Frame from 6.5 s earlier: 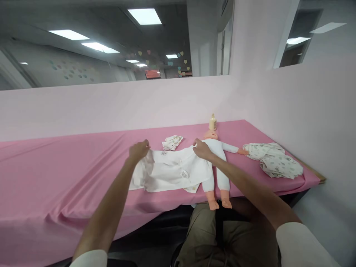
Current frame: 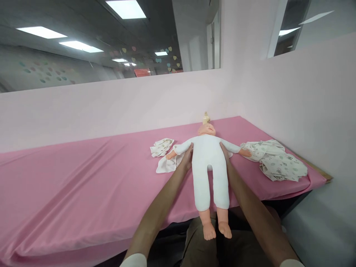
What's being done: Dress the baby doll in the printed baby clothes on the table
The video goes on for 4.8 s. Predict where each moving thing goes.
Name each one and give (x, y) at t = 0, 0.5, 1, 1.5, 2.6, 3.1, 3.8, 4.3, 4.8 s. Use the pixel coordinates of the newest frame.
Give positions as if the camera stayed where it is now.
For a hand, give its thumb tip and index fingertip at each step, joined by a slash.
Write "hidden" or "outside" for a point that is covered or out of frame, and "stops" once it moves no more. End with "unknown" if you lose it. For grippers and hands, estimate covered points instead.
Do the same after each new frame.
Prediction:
baby doll with white body: (209, 157) (205, 158) (204, 158) (200, 160) (203, 158) (202, 159) stops
white printed baby shirt: (171, 162) (171, 162) (171, 162) (180, 162) (176, 163) (174, 159) (173, 157) (179, 160) (184, 151)
left hand: (194, 143)/(203, 146) (194, 146)/(193, 147) (194, 150)/(192, 151) (181, 150)/(180, 151) (171, 149)/(170, 153) (169, 144)/(169, 145) (167, 136)/(166, 133) (184, 145)/(183, 143) (191, 162)/(189, 158)

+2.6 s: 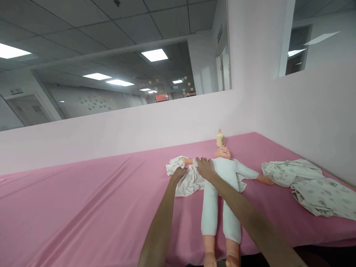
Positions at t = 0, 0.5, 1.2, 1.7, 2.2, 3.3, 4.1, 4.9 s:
white printed baby shirt: (191, 182) (191, 178) (190, 175) (196, 179) (201, 169) (201, 170) hidden hidden
left hand: (188, 166)/(186, 171) (186, 161)/(186, 163) (185, 154)/(184, 151) (202, 163)/(200, 161) (210, 183)/(208, 178) (242, 171)/(245, 166) (236, 165)/(239, 160) (247, 167)/(242, 162)
right hand: (198, 167)/(197, 160) (199, 166)/(194, 155) (196, 167)/(194, 159) (204, 163)/(201, 163) (213, 158)/(211, 157) (267, 158)/(266, 166) unknown

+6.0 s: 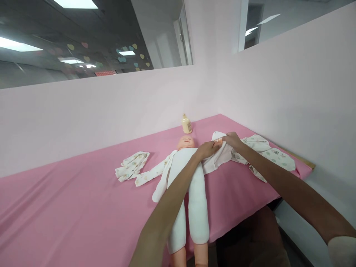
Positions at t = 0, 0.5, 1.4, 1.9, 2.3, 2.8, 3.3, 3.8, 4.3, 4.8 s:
white printed baby shirt: (215, 157) (212, 158) (207, 160) (198, 159) (185, 160) (184, 168) (188, 169) (190, 168) (188, 167) (189, 169)
left hand: (219, 145)/(215, 150) (216, 148)/(216, 149) (172, 168)/(166, 161) (175, 171)/(175, 169) (188, 173)/(189, 175) (183, 154)/(176, 160) (179, 154)/(179, 156) (180, 150)/(182, 151) (180, 149)/(182, 150) (183, 150)/(185, 151)
right hand: (224, 141)/(228, 139) (218, 143)/(219, 144) (219, 171)/(219, 169) (200, 161)/(203, 165) (190, 168)/(197, 169) (189, 169)/(193, 174) unknown

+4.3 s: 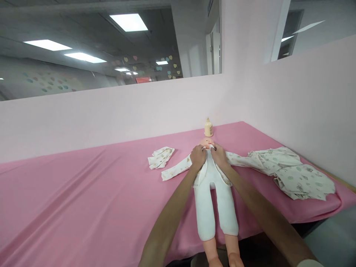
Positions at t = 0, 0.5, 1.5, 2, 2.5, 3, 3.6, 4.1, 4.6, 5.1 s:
right hand: (213, 147)/(210, 149) (212, 149)/(208, 152) (212, 152)/(206, 148) (212, 154)/(205, 151) (212, 153)/(208, 154) (212, 153)/(210, 154) (209, 155)/(211, 155) (216, 157)/(216, 162) (212, 156)/(212, 161) (211, 156)/(209, 161)

